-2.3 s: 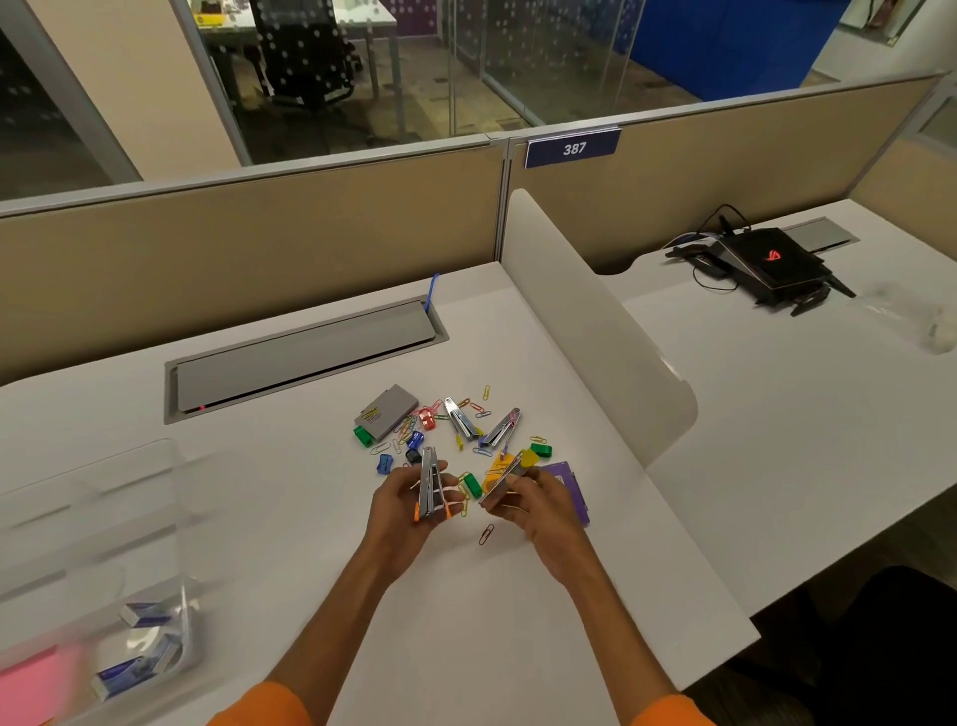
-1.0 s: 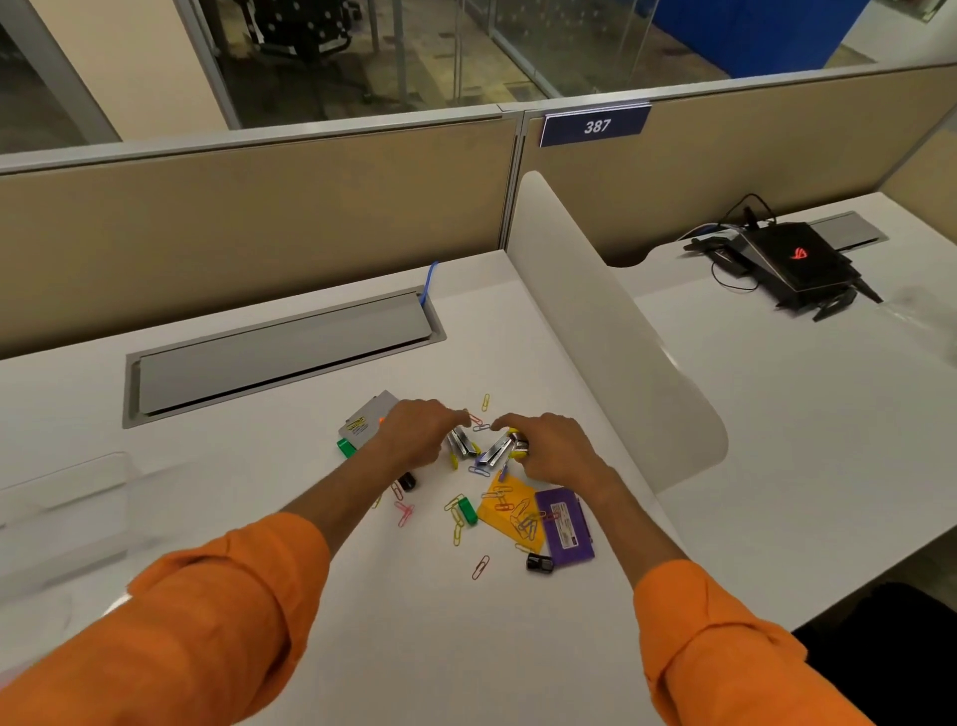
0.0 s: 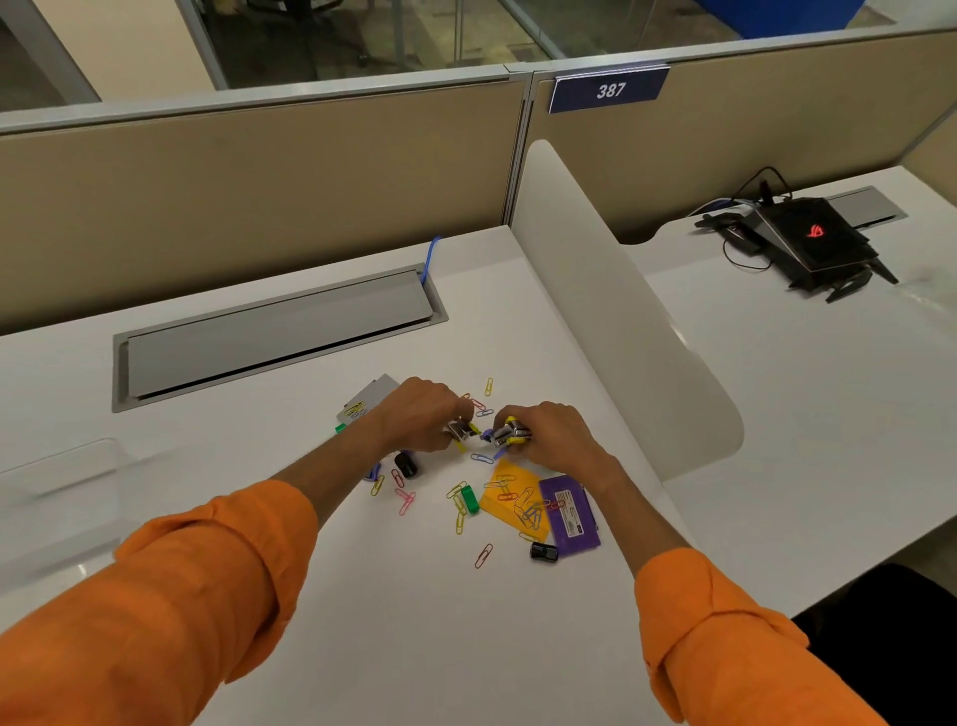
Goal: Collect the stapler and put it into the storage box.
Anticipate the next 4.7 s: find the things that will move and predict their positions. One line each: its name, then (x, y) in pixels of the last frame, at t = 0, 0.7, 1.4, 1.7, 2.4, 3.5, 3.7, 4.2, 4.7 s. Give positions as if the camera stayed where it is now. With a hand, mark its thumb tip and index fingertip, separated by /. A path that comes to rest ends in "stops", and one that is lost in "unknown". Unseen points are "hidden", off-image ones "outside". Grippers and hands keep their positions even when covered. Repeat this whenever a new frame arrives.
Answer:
orange and silver stapler: hidden (355, 495) (223, 584) (59, 634) outside hidden hidden hidden outside
yellow and silver stapler: (516, 430) (543, 416) (439, 454) (289, 507) outside outside outside outside outside
yellow and silver stapler: (459, 433) (408, 419) (271, 486) (98, 570) outside outside stops
blue and silver stapler: (501, 439) (502, 419) (387, 468) (231, 528) outside outside outside outside outside
left hand: (451, 433)/(463, 416) (415, 423)/(409, 404) (289, 480)/(285, 461) (165, 550)/(154, 533) outside outside outside outside outside
right hand: (500, 448)/(498, 425) (506, 433)/(509, 402) (389, 486)/(400, 448) (266, 541)/(266, 505) outside outside outside outside outside

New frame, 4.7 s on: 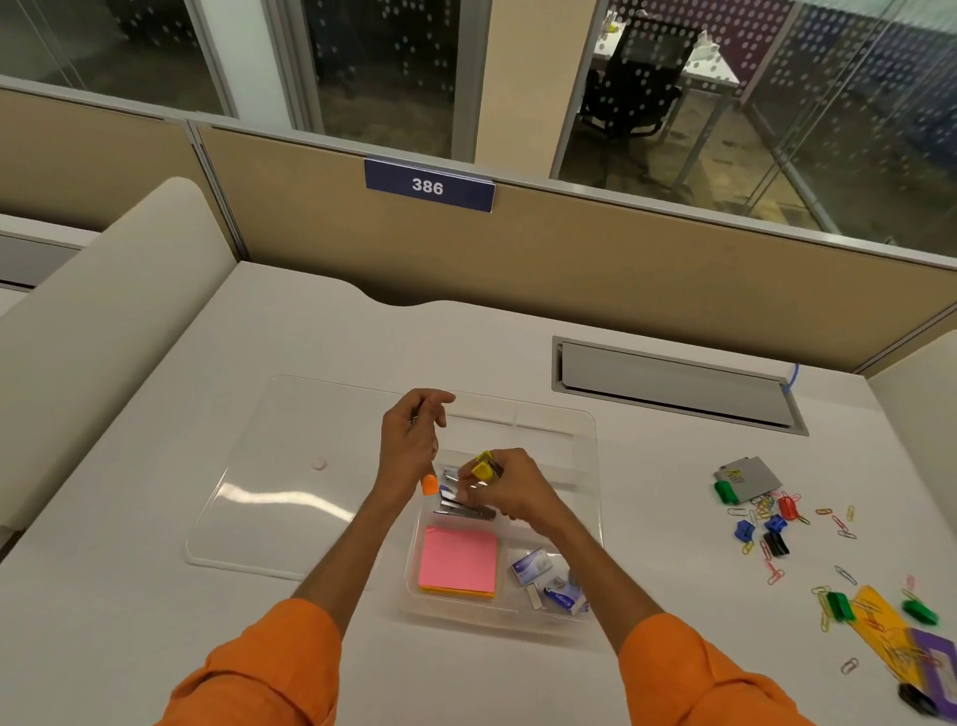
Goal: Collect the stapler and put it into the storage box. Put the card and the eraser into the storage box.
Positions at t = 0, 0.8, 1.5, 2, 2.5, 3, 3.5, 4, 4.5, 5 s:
orange and silver stapler: (428, 479) (480, 461) (494, 476) (461, 473) stops
yellow and silver stapler: (484, 469) (528, 457) (570, 484) (500, 476) (463, 498) stops
left hand: (432, 397)/(450, 400) (474, 469)/(484, 457) (450, 536)/(469, 505) (430, 455)/(440, 443) (427, 474)/(435, 463) (442, 464)/(425, 433) (525, 460)/(498, 417) (661, 502)/(631, 454) (793, 547)/(753, 488) (836, 566)/(809, 512)
right hand: (459, 493)/(469, 482) (493, 481)/(507, 466) (551, 491)/(572, 482) (479, 490)/(494, 492) (463, 502)/(472, 490) (485, 472)/(491, 451) (563, 468)/(582, 428) (709, 518)/(728, 478) (851, 569)/(856, 535) (891, 603)/(907, 577)

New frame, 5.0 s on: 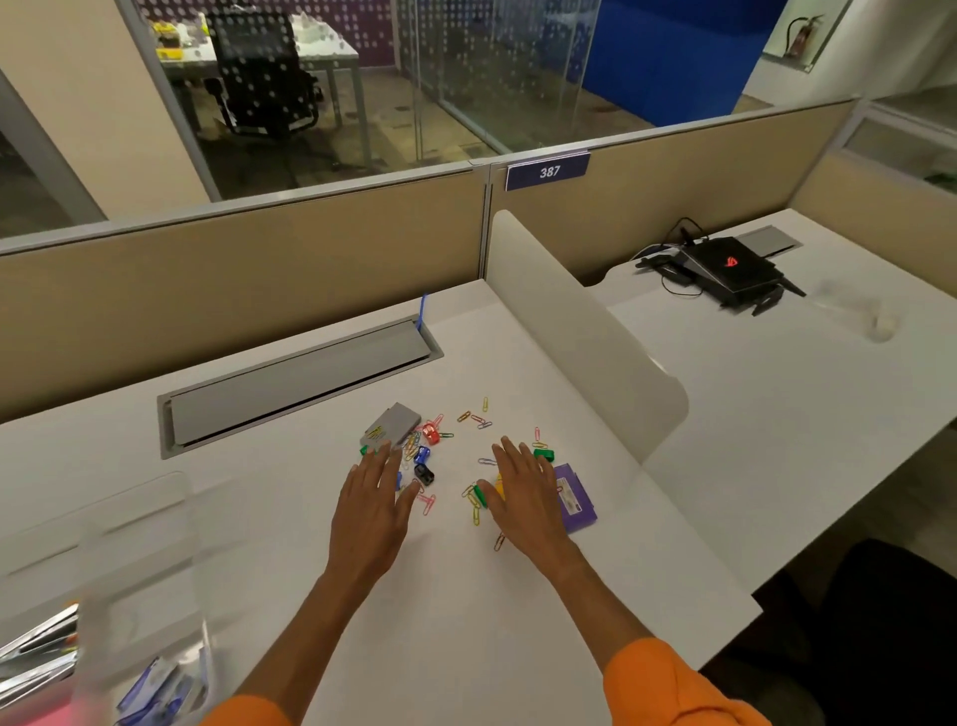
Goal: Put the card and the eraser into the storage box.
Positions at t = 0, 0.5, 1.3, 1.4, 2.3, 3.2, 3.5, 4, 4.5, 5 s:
purple card case with label: (571, 497) (564, 490) (566, 493) (571, 484) (479, 457) (496, 497) (495, 498) (488, 494) (409, 483) (242, 541)
grey card case: (392, 427) (392, 427) (392, 427) (392, 427) (392, 427) (393, 435) (393, 431) (386, 425) (289, 448) (99, 575)
left hand: (415, 482)/(392, 445) (441, 480)/(418, 445) (397, 485)/(373, 456) (387, 486)/(363, 456) (379, 413)/(361, 413) (421, 415)/(389, 404) (420, 410)/(392, 404) (407, 407)/(391, 402) (306, 424)/(318, 409) (120, 541)/(149, 516)
right hand: (482, 478)/(496, 444) (551, 510)/(593, 491) (569, 492)/(587, 492) (572, 485)/(590, 485) (481, 455)/(494, 451) (500, 492)/(510, 488) (501, 495)/(511, 489) (496, 488)/(502, 482) (411, 474)/(416, 464) (239, 530)/(252, 514)

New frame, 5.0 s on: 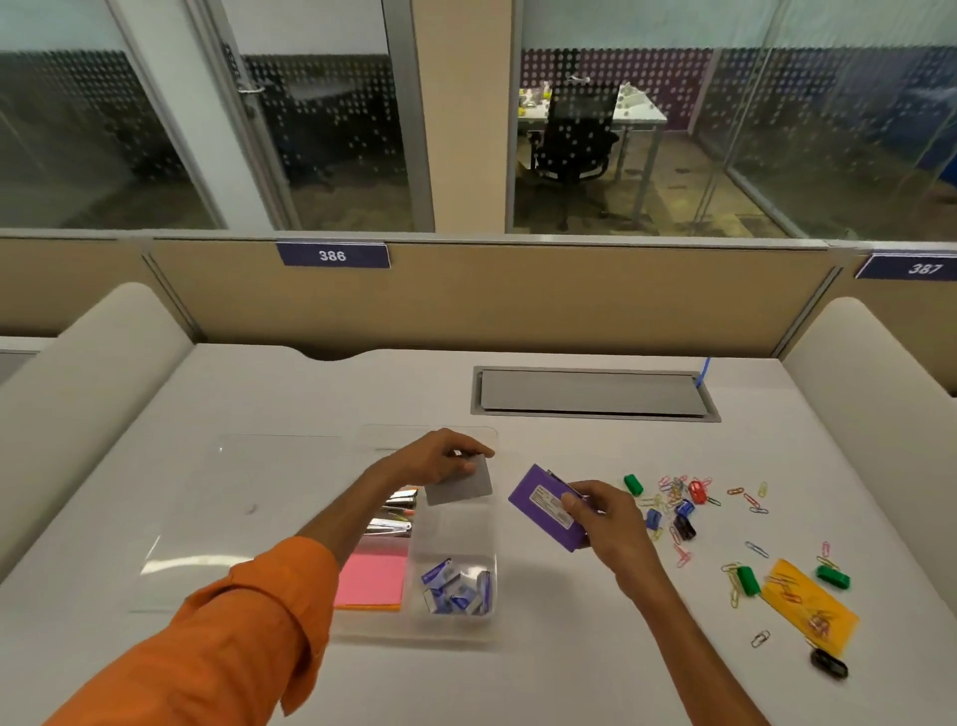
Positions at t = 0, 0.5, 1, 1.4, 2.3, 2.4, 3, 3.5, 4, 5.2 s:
purple card case with label: (550, 506) (532, 517) (511, 516) (456, 505) (450, 519) stops
grey card case: (458, 479) (449, 511) (440, 524) (440, 524) hidden hidden hidden hidden hidden hidden
green sharpener: (632, 484) (632, 484) (632, 484) (632, 484) (632, 484) (632, 484) (632, 484) (632, 484) (633, 486) (612, 484)
black sharpener: (683, 527) (683, 527) (683, 527) (683, 527) (683, 527) (683, 527) (683, 527) (683, 527) (684, 524) (728, 522)
left hand: (472, 462)/(489, 454) (462, 496)/(477, 492) (444, 476)/(458, 467) (386, 457)/(400, 446) (426, 466)/(418, 444) (444, 462)/(434, 445) (587, 484)/(571, 453) (639, 500)/(632, 463) (644, 493)/(639, 467) (622, 460)/(634, 470)
right hand: (564, 496)/(568, 488) (540, 504)/(549, 497) (512, 502)/(528, 494) (455, 481)/(471, 481) (464, 473)/(485, 448) (472, 463)/(502, 441) (630, 504)/(650, 479) (721, 532)/(734, 510) (690, 524)/(705, 523) (725, 524)/(721, 502)

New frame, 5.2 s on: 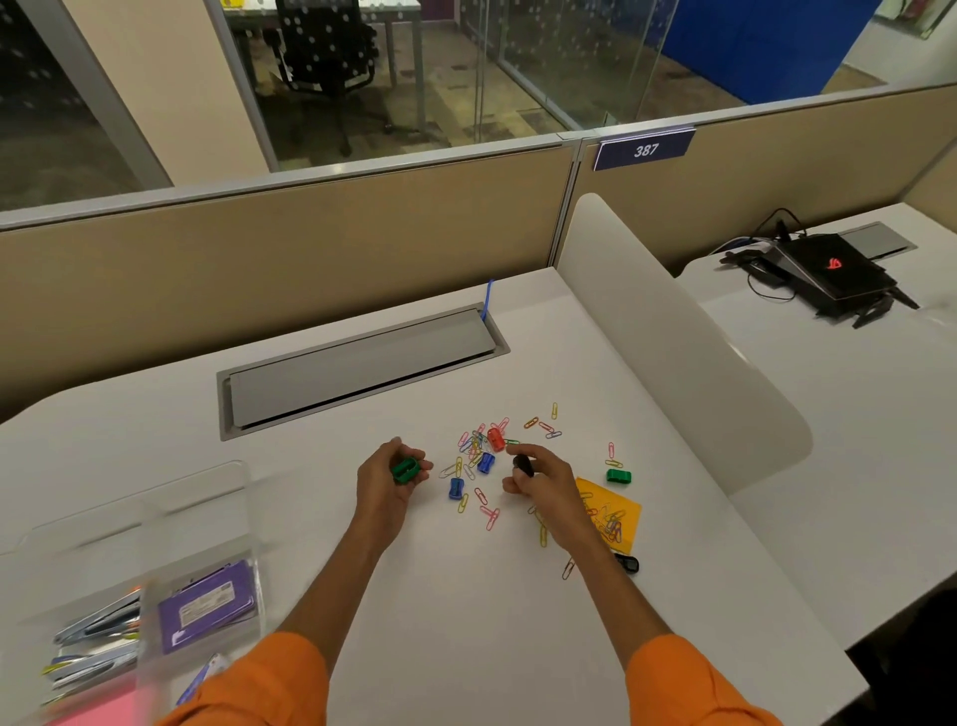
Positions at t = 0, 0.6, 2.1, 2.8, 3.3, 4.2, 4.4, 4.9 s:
green sharpener: (404, 470) hidden hidden hidden hidden (487, 457) (494, 459) (496, 471)
blue sharpener: (456, 488) (455, 488) (424, 476) hidden hidden (494, 468) (502, 470) (509, 477)
blue sharpener: (486, 463) (486, 462) (537, 465) hidden hidden hidden hidden hidden
red sharpener: (495, 439) (495, 439) (495, 439) (495, 439) (496, 438) (492, 432) (492, 441) (501, 459)
left hand: (401, 444)/(416, 452) (453, 509)/(458, 478) (435, 421)/(441, 443) (481, 417)/(475, 418) (512, 444)/(488, 414) (487, 427)/(508, 438) (497, 435)/(510, 449) (507, 430)/(515, 454)
right hand: (517, 473)/(510, 451) (473, 474)/(485, 445) (523, 430)/(528, 439) (610, 433)/(612, 436) (631, 453)/(632, 450) (645, 460)/(648, 455) (629, 476)/(634, 461) (625, 471)/(626, 469)

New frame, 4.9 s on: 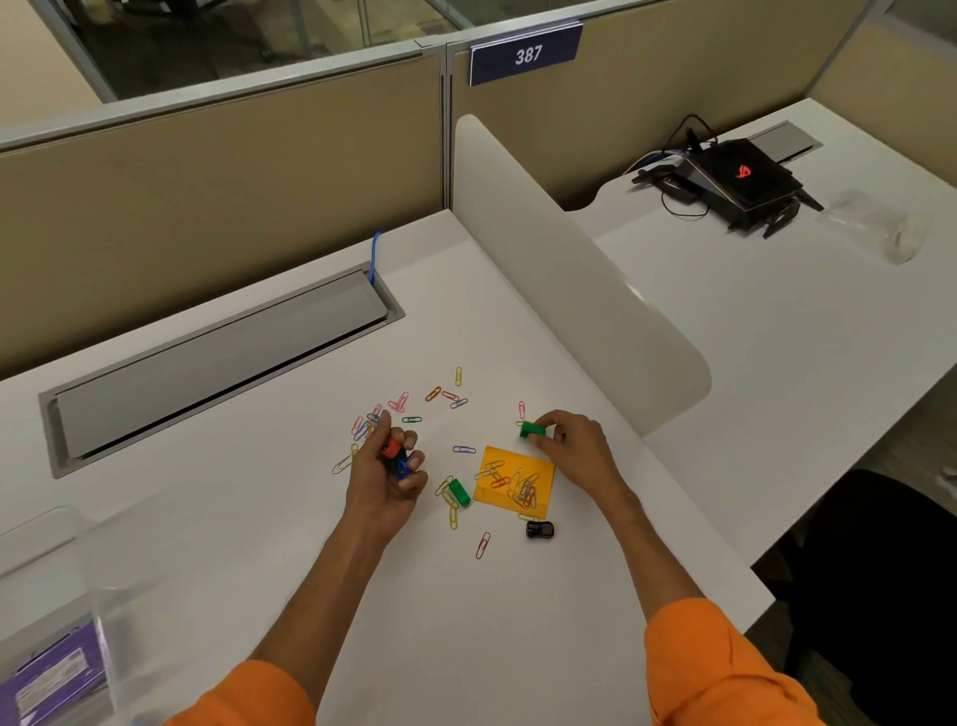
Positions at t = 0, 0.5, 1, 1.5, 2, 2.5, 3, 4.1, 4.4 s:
green sharpener: (386, 463) (391, 477) (382, 500) hidden hidden hidden hidden (320, 549) (249, 588)
green sharpener: (532, 430) (534, 432) (551, 479) (601, 527) (571, 544) (572, 540) (573, 532) (445, 543) (382, 566)
green sharpener: (458, 493) (458, 493) (458, 493) (458, 493) (459, 492) (459, 492) (449, 492) (343, 525) (280, 557)
blue sharpener: (401, 467) (399, 485) (393, 518) hidden hidden hidden hidden (353, 557) (299, 583)
blue sharpener: hidden (558, 473) (562, 504) hidden hidden hidden hidden (439, 575) (369, 598)
black sharpener: hidden hidden hidden hidden hidden hidden hidden (420, 535) (351, 566)
black sharpener: (540, 528) (540, 528) (540, 528) (540, 528) (540, 528) (539, 525) (531, 512) (418, 505) (343, 548)
red sharpener: (390, 448) (380, 477) (371, 509) hidden hidden hidden hidden (330, 578) (262, 621)
left hand: (391, 415)/(401, 443) (386, 436)/(395, 447) (371, 449)/(383, 480) (459, 498)/(433, 475) (478, 508)/(448, 465) (473, 503)/(449, 473) (452, 500)/(450, 504) (323, 502)/(354, 481) (234, 547)/(271, 521)
right hand: (534, 433)/(535, 430) (538, 443)/(517, 434) (545, 441)/(537, 469) (569, 512)/(562, 506) (544, 541)/(550, 512) (538, 537)/(545, 519) (528, 527)/(534, 516) (420, 514)/(404, 506) (362, 525)/(333, 533)

